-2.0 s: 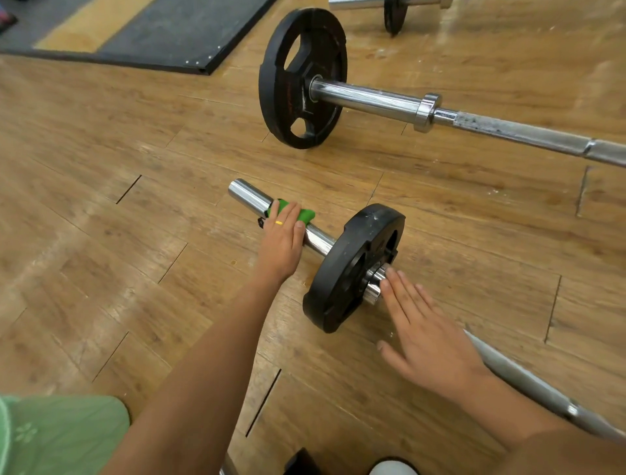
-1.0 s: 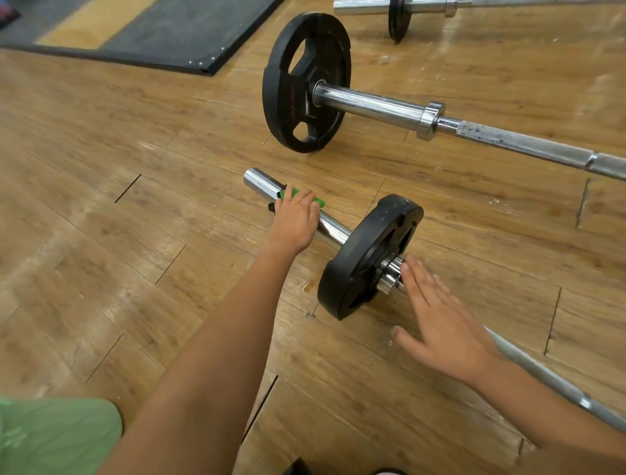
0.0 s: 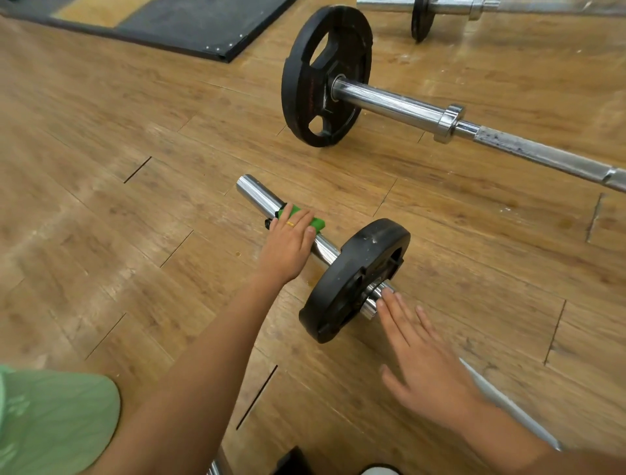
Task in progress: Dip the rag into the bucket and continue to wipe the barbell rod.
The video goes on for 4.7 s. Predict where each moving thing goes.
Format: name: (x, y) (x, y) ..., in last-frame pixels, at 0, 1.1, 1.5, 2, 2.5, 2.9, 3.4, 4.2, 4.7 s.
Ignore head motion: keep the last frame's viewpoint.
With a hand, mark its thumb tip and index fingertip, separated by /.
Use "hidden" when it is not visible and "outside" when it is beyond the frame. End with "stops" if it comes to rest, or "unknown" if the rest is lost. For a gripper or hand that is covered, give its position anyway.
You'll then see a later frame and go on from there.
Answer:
green rag: (301, 218) (289, 250) (269, 234) (256, 222) (253, 215) (285, 249) (304, 254) (319, 246) (320, 237)
barbell with medium black plate: (377, 300) (351, 325) (351, 325) (353, 322) (351, 324) (353, 324) (357, 320) (372, 300) (376, 298)
left hand: (307, 224)/(310, 211) (292, 257)/(302, 243) (269, 233)/(277, 225) (259, 227)/(260, 214) (259, 222)/(257, 214) (288, 255)/(293, 239) (306, 269)/(321, 255) (319, 246)/(330, 234) (331, 256)/(339, 237)
right hand: (379, 368)/(382, 301) (359, 393)/(354, 328) (357, 394)/(354, 328) (359, 391)/(357, 325) (359, 391)/(354, 327) (359, 389)/(355, 326) (368, 377)/(361, 316) (386, 349)/(384, 290) (388, 343)/(388, 285)

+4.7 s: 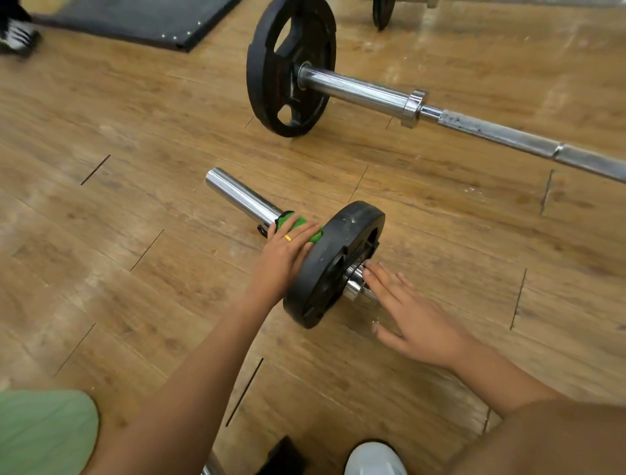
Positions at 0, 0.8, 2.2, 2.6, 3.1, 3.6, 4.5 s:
green rag: (297, 226) (312, 211) (330, 177) (327, 173) (337, 176) (334, 159) (434, 231)
barbell with medium black plate: (356, 281) (374, 260) (401, 229) (402, 228) (401, 228) (407, 228) (494, 285)
left hand: (309, 244)/(316, 225) (316, 213)/(320, 196) (331, 182)/(337, 163) (331, 177)/(333, 161) (339, 194)/(350, 171) (325, 169)/(338, 144) (434, 253)/(445, 232)
right hand: (370, 322)/(366, 267) (386, 296)/(392, 240) (408, 270)/(416, 212) (408, 269)/(418, 210) (407, 271)/(416, 212) (426, 278)/(432, 224) (509, 326)/(532, 276)

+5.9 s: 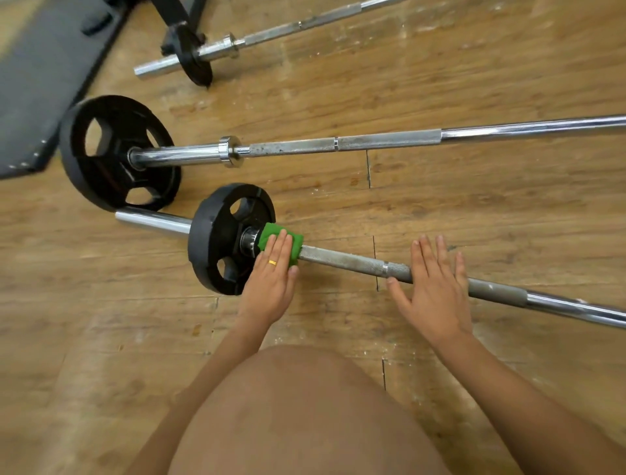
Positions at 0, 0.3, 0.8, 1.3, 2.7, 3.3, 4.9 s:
green rag: (281, 241) (283, 243) (285, 245) (285, 237) (302, 252) (302, 252) (299, 268)
barbell with medium black plate: (342, 261) (342, 260) (343, 262) (342, 261) (349, 262) (348, 268) (345, 281)
left hand: (292, 264)/(286, 235) (277, 267)/(285, 229) (285, 253)/(291, 229) (280, 249)/(291, 230) (289, 262)/(305, 235) (293, 261)/(309, 244) (289, 272)/(303, 250)
right hand: (393, 276)/(421, 243) (393, 277)/(419, 245) (391, 280)/(418, 244) (390, 280)/(419, 246) (393, 282)/(417, 248) (392, 290)/(418, 252) (393, 310)/(415, 268)

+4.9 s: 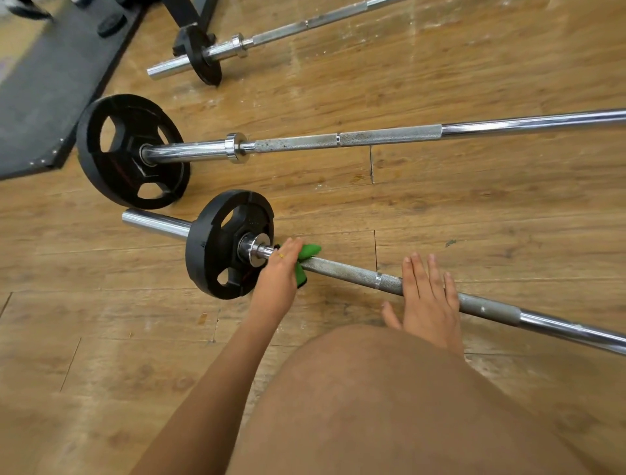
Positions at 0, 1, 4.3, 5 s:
barbell with medium black plate: (344, 272) (345, 274) (344, 281) (354, 263)
right hand: (391, 300)/(414, 260) (390, 304)/(410, 263) (391, 311)/(409, 269) (414, 309)/(434, 265)

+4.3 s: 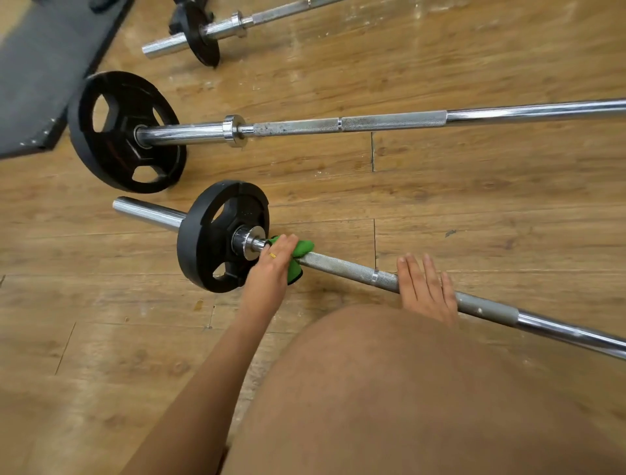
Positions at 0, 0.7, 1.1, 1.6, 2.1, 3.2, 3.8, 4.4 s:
green rag: (293, 255) (305, 237) (337, 239) (338, 234) (344, 239) (358, 233) (350, 221) (366, 222)
barbell with medium black plate: (342, 268) (353, 251) (365, 249) (366, 248) (373, 246) (384, 244) (374, 236) (389, 235)
left hand: (282, 258)/(296, 234) (298, 243)/(307, 221) (328, 241)/(346, 226) (331, 241)/(345, 221) (342, 251)/(357, 229) (358, 252)/(364, 225) (344, 230)/(346, 210) (363, 233)/(364, 208)
right hand: (390, 300)/(409, 258) (413, 298)/(434, 254) (412, 290)/(435, 247) (412, 288)/(435, 246) (413, 285)/(437, 242) (413, 281)/(437, 237) (414, 275)/(438, 234) (415, 270)/(440, 226)

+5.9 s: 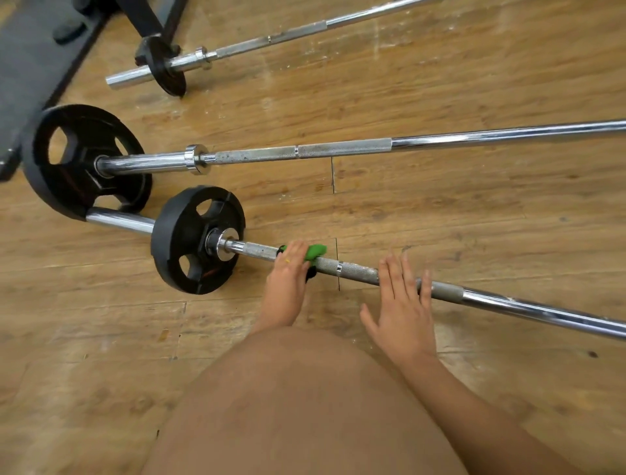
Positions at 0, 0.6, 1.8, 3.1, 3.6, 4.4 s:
green rag: (308, 256) (313, 273) (305, 281) (308, 301) (316, 290) (337, 263)
barbell with medium black plate: (335, 267) (341, 285) (340, 294) (336, 317) (353, 307) (377, 275)
left hand: (303, 265)/(307, 243) (316, 287)/(322, 265) (308, 294)/(312, 272) (306, 312)/(310, 289) (317, 304)/(326, 283) (339, 277)/(348, 254)
right hand: (366, 302)/(388, 260) (363, 321)/(386, 278) (362, 334)/(383, 290) (359, 363)/(376, 316) (432, 331)/(457, 302) (442, 289)/(454, 263)

